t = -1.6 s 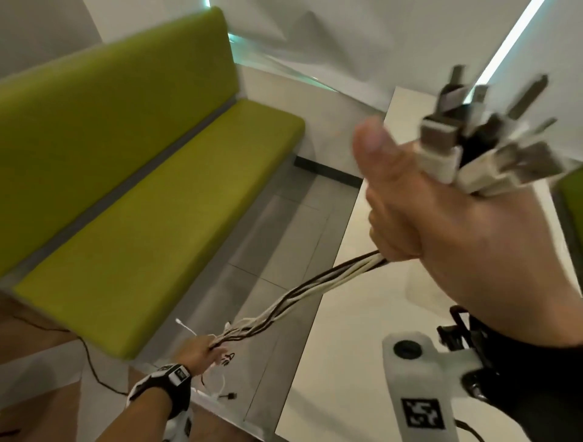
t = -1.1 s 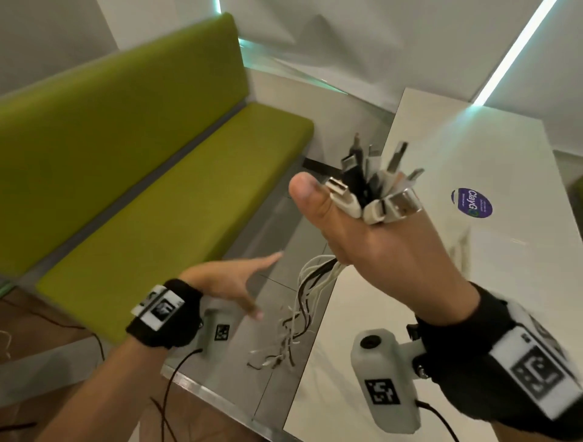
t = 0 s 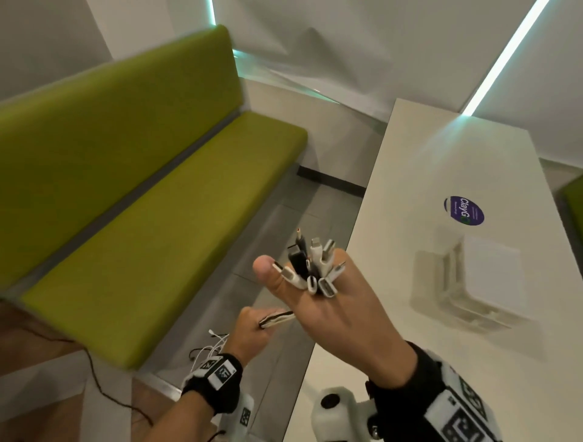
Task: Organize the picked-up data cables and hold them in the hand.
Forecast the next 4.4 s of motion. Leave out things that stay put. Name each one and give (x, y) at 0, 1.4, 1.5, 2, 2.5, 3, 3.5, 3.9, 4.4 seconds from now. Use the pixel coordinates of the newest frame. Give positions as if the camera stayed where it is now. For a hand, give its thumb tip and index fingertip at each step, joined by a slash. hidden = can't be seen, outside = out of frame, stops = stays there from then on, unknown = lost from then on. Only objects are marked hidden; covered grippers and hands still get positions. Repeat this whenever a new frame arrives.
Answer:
bundle of black and white data cables: (308, 273) (461, 317) (485, 331) outside outside outside outside (539, 441) outside
left hand: (282, 316)/(289, 307) (443, 370)/(441, 365) (463, 376)/(448, 378) outside outside outside outside outside outside
right hand: (253, 271)/(302, 317) (444, 296)/(453, 343) (479, 318)/(485, 356) outside outside outside outside outside outside

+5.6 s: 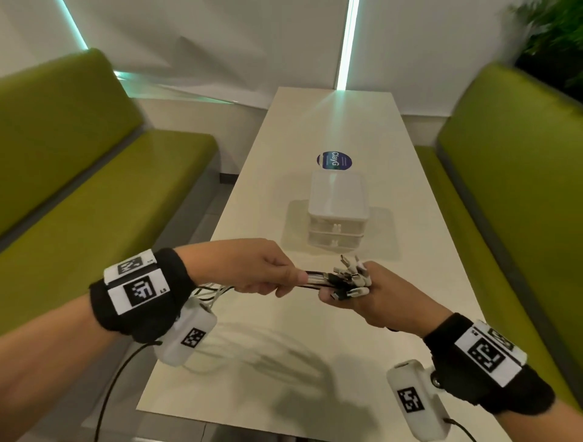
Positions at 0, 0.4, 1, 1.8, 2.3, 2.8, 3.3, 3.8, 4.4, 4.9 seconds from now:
bundle of black and white data cables: (344, 282) (322, 278) (352, 265) (337, 276) (344, 253) (362, 272) (378, 281) (358, 260) (330, 295) (321, 292)
left hand: (312, 276)/(281, 294) (302, 258)/(273, 276) (289, 246)/(280, 283) (326, 268)/(324, 292) (332, 269)/(331, 272) (329, 309)/(307, 312) (323, 316)/(288, 315) (308, 311)/(278, 312) (309, 292)/(301, 300) (310, 299)/(279, 302)
right hand: (323, 291)/(331, 304) (294, 287)/(304, 299) (325, 276)/(342, 279) (327, 244)/(311, 273) (312, 236)/(323, 255) (381, 203)/(372, 247) (394, 210)/(390, 260) (318, 252)/(338, 276) (285, 310)/(291, 315) (294, 317)/(303, 318)

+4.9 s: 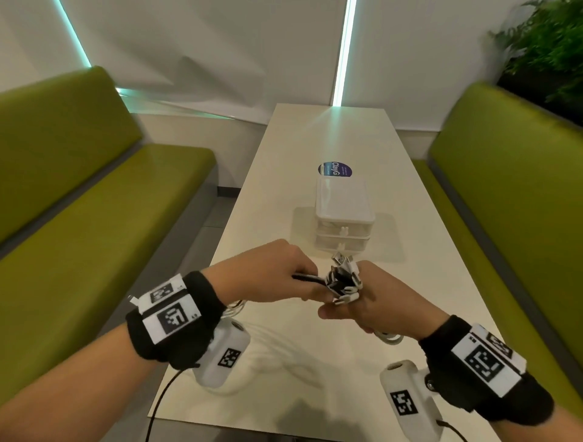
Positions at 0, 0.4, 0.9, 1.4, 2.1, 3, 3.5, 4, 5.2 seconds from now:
bundle of black and white data cables: (343, 283) (351, 285) (362, 276) (366, 264) (349, 273) (353, 271) (368, 277) (368, 270) (358, 276)
left hand: (331, 291)/(300, 295) (320, 293)/(279, 296) (325, 275)/(294, 284) (318, 267)/(290, 290) (334, 302)/(332, 299) (346, 296)/(320, 297) (319, 324)/(299, 329) (244, 301)/(216, 304) (340, 315)/(336, 315)
right hand: (317, 309)/(326, 309) (324, 298)/(350, 310) (333, 279)/(332, 288) (332, 255)/(340, 276) (308, 274)/(339, 287) (328, 243)/(329, 248) (342, 231)/(359, 263) (343, 230)/(356, 258) (336, 252)/(330, 252)

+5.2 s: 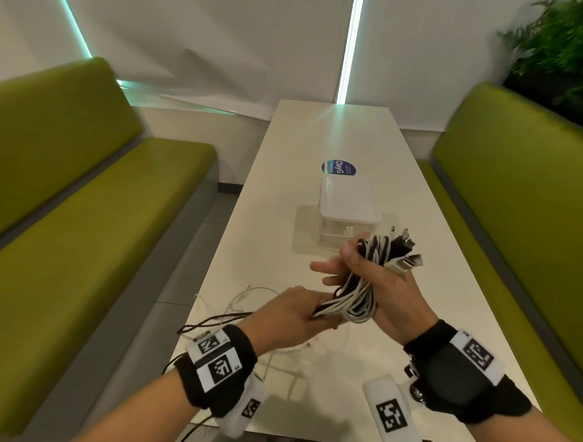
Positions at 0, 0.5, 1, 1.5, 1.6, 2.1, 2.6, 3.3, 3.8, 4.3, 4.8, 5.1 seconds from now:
bundle of black and white data cables: (366, 278) (368, 278) (341, 290) (337, 294) (334, 294) (335, 293) (345, 284) (367, 268) (350, 273) (364, 269) (367, 271) (362, 275)
left hand: (345, 317)/(342, 317) (306, 331)/(274, 324) (314, 304)/(290, 309) (315, 288)/(297, 300) (314, 285)/(297, 298) (313, 279)/(299, 293) (320, 275)/(310, 281) (317, 266)/(304, 295) (329, 290)/(322, 295) (351, 289)/(350, 287) (355, 291)/(344, 280) (353, 281)/(345, 297)
right hand: (346, 253)/(339, 253) (329, 284)/(354, 293) (310, 305)/(312, 285) (318, 314)/(342, 313) (321, 309)/(338, 308) (322, 309)/(325, 308) (314, 294)/(332, 305) (339, 256)/(350, 271) (311, 265)/(340, 279) (336, 260)/(346, 273) (339, 251)/(345, 264) (332, 255)/(342, 266)

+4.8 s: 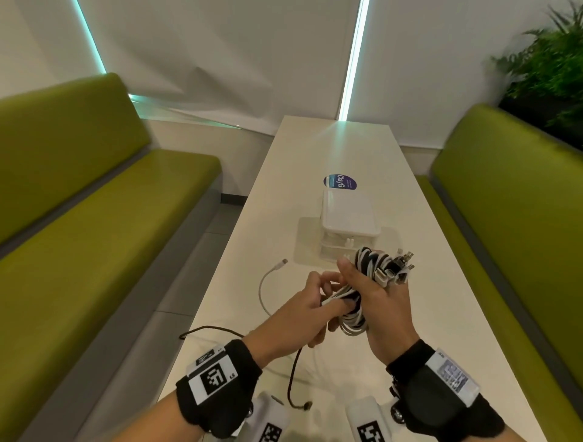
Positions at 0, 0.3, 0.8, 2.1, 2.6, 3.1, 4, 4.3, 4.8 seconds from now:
bundle of black and white data cables: (366, 281) (362, 284) (359, 286) (358, 294) (359, 290) (348, 298) (337, 308) (343, 314) (355, 293)
left hand: (355, 300)/(345, 289) (353, 290)/(345, 305) (357, 302)/(358, 285) (308, 334)/(287, 332) (306, 319)/(285, 329) (317, 298)/(307, 313) (325, 321)/(307, 309) (327, 319)/(309, 306) (321, 306)/(294, 311)
right hand: (340, 261)/(346, 273) (334, 265)/(343, 275) (333, 266)/(328, 282) (325, 310)/(338, 296) (323, 298)/(345, 289) (318, 305)/(338, 299) (319, 325)/(318, 314) (318, 331)/(322, 317) (343, 301)/(342, 295)

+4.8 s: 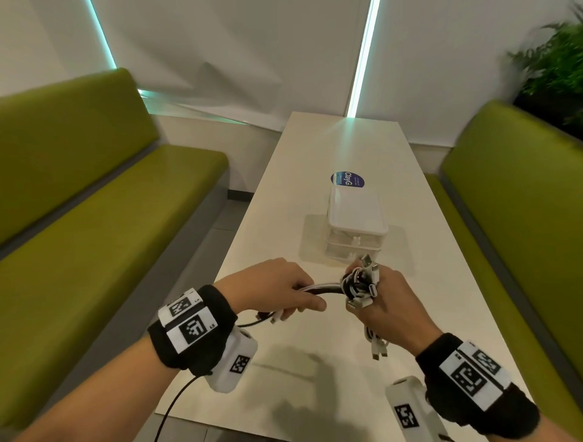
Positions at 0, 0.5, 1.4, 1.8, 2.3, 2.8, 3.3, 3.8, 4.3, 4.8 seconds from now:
bundle of black and white data cables: (361, 292) (368, 291) (361, 288) (361, 295) (367, 292) (337, 299) (353, 303) (347, 308) (351, 300) (370, 276)
left hand: (326, 304)/(299, 309) (329, 264)/(320, 291) (363, 294)/(366, 259) (345, 286)/(352, 255) (314, 333)/(325, 340) (313, 286)/(304, 312) (309, 276)/(313, 291) (306, 277)/(317, 270) (334, 258)/(348, 255) (340, 245)/(352, 257)
right hand: (349, 300)/(347, 294) (337, 277)/(353, 288) (334, 277)/(341, 267) (336, 289)/(339, 271) (343, 289)/(351, 232) (315, 307)/(312, 255) (332, 306)/(329, 269) (325, 315)/(321, 279) (330, 295)/(335, 266) (357, 273)/(359, 236)

